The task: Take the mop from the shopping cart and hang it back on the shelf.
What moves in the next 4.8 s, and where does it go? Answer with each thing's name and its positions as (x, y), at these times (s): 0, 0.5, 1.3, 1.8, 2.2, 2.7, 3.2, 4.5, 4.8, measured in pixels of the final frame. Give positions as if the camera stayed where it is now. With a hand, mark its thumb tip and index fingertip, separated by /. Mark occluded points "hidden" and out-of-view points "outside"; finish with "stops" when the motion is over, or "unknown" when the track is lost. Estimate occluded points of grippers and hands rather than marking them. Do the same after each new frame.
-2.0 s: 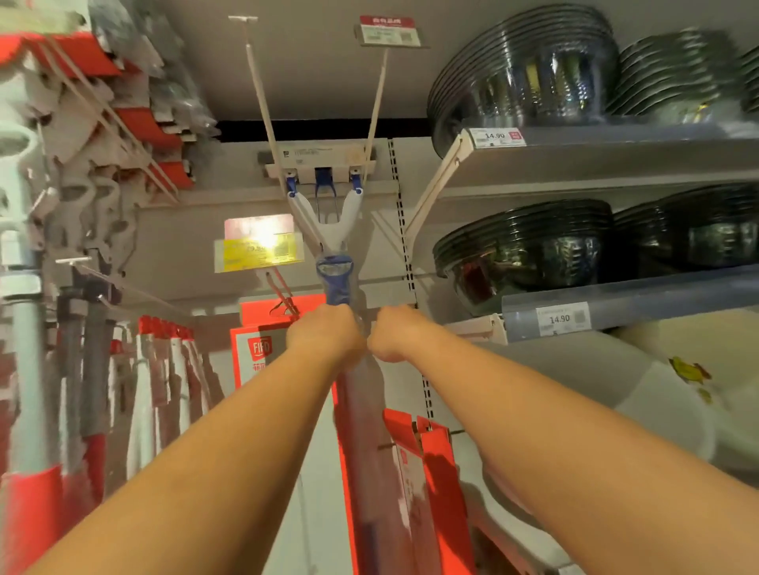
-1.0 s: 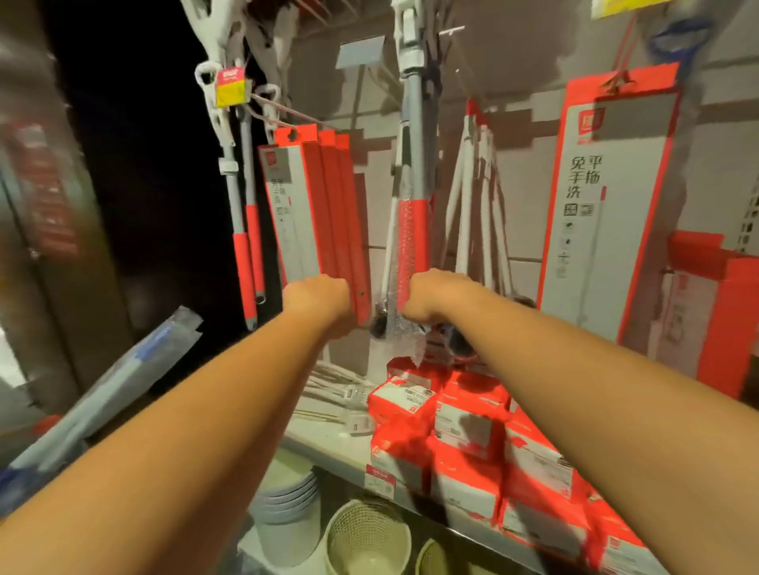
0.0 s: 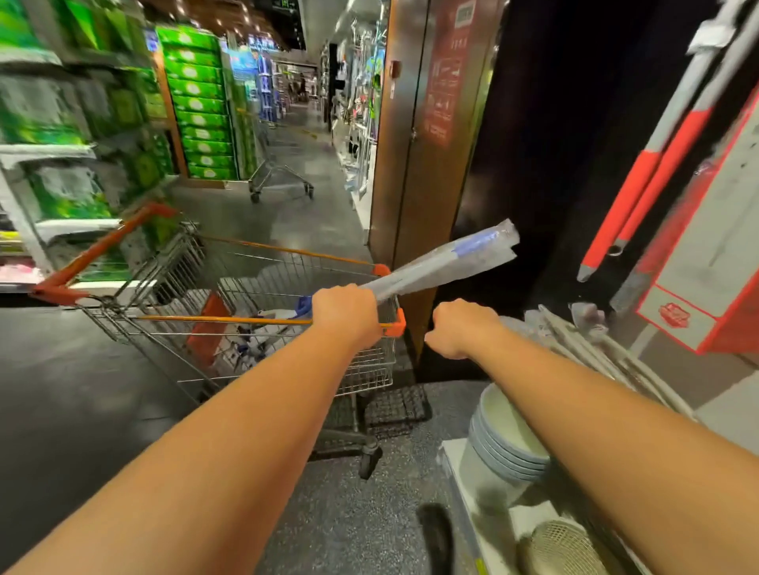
white and blue sponge mop: (306, 308) (306, 308) (306, 308) (306, 308) (304, 304) (305, 307) (302, 298) (327, 204) (383, 205)
left hand: (371, 315)/(360, 310) (316, 282)/(304, 279) (309, 269)/(301, 276) (298, 280)/(290, 285) (303, 309)/(304, 322) (300, 310)/(308, 309) (298, 303)/(302, 306) (332, 211)/(336, 213) (378, 213)/(382, 209)
right hand: (431, 333)/(439, 333) (346, 285)/(353, 286) (334, 266)/(337, 268) (314, 275)/(319, 279) (305, 294)/(312, 299) (302, 302)/(315, 309) (299, 290)/(312, 298) (350, 199)/(350, 218) (388, 179)/(383, 197)

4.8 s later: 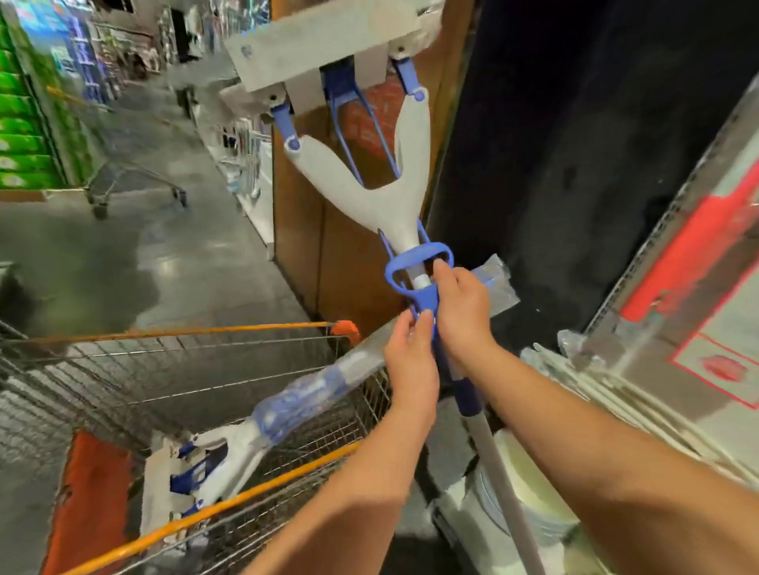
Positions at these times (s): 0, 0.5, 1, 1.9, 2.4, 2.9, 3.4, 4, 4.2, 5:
white and blue sponge mop: (425, 296) (572, 244) outside hidden hidden hidden hidden hidden hidden hidden
left hand: (426, 315)/(436, 312) (558, 247)/(581, 242) outside unknown
right hand: (438, 260)/(435, 291) (574, 258)/(558, 286) outside unknown

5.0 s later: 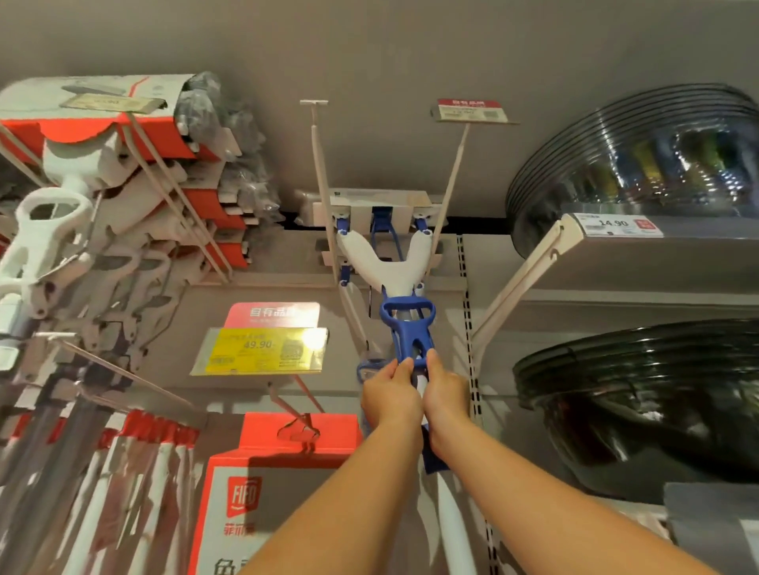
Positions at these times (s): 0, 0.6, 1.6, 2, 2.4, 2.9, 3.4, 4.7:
white and blue sponge mop: (412, 339) (383, 384) (377, 405) (377, 405) (377, 405) hidden hidden hidden
left hand: (407, 359)/(413, 357) (376, 402)/(379, 397) (416, 500)/(422, 513) outside unknown
right hand: (430, 351)/(410, 368) (390, 403)/(380, 418) (466, 512)/(477, 507) outside unknown

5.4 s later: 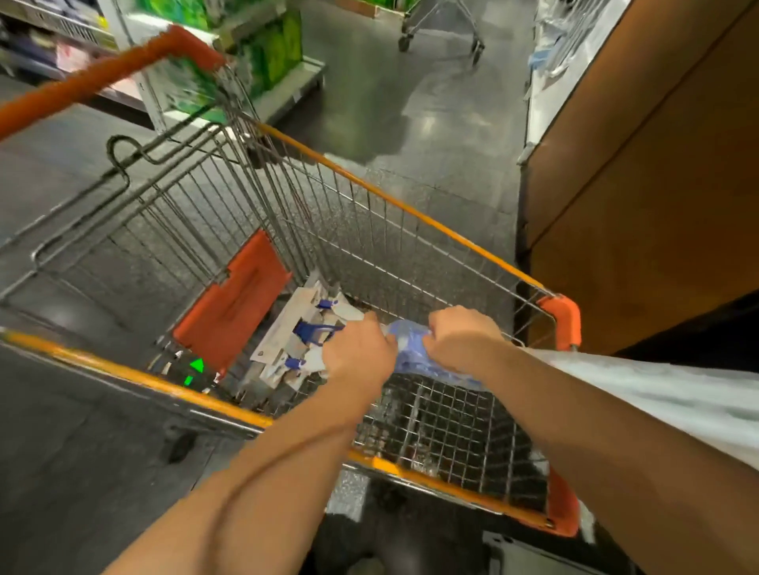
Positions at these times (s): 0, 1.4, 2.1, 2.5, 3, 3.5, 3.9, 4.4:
plastic-wrapped white and blue sponge mop: (413, 351) (416, 351) (414, 307) (414, 253) (483, 142) hidden hidden hidden
left hand: (388, 329)/(370, 321) (403, 351)/(402, 360) (394, 303)/(408, 307) (388, 233)/(396, 233) (477, 99)/(471, 135) unknown
right hand: (432, 331)/(437, 328) (393, 331)/(414, 340) (400, 277)/(420, 296) (413, 201)/(430, 235) (577, 45)/(526, 120) unknown

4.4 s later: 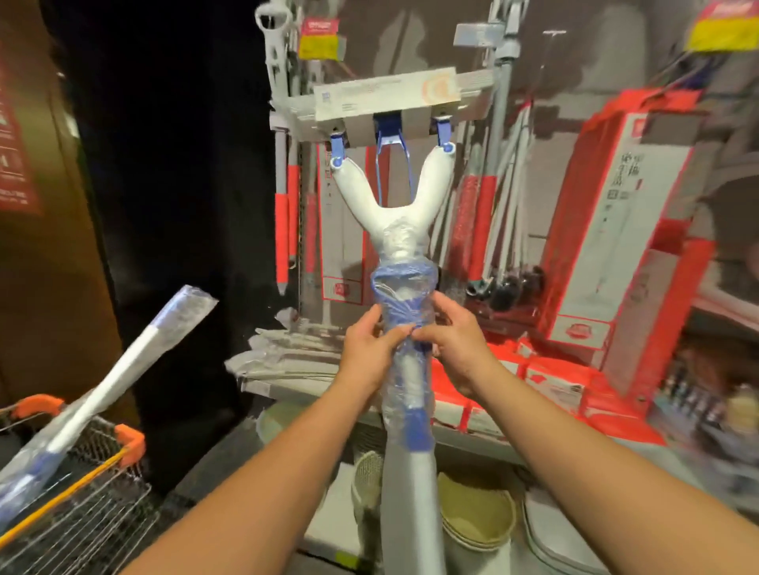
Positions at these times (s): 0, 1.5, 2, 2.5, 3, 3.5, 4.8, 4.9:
plastic-wrapped white and blue sponge mop: (407, 322) (757, 158) outside outside outside outside (751, 56) (738, 64)
left hand: (410, 331)/(410, 306) (732, 164)/(746, 135) outside outside outside outside (735, 45)/(745, 35) (721, 50)/(725, 39)
right hand: (406, 340)/(402, 298) (730, 184)/(738, 129) outside outside outside outside (746, 57)/(750, 32) (732, 64)/(739, 40)

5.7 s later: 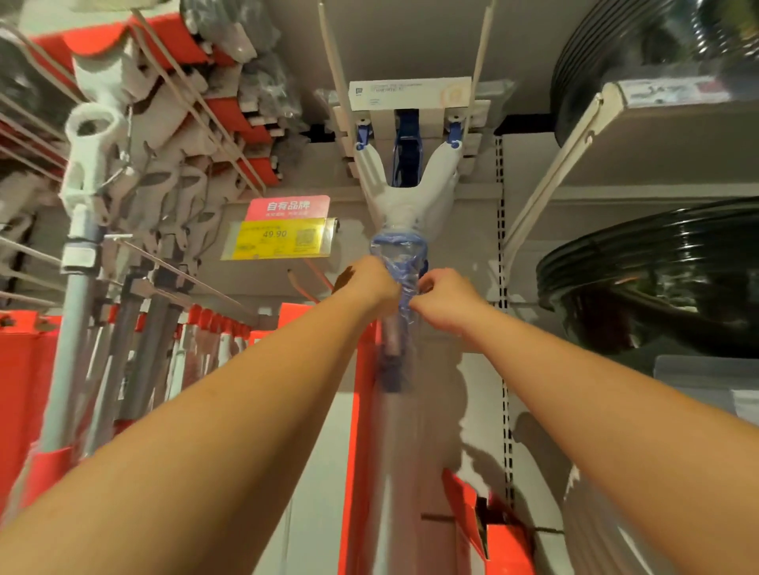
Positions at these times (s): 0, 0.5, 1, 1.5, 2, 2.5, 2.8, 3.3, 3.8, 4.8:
plastic-wrapped white and blue sponge mop: (401, 290) (396, 308) (396, 308) (396, 308) hidden hidden hidden hidden hidden hidden
left hand: (383, 283)/(383, 278) (361, 353)/(358, 337) outside unknown
right hand: (411, 302)/(411, 300) (427, 385)/(428, 367) outside unknown

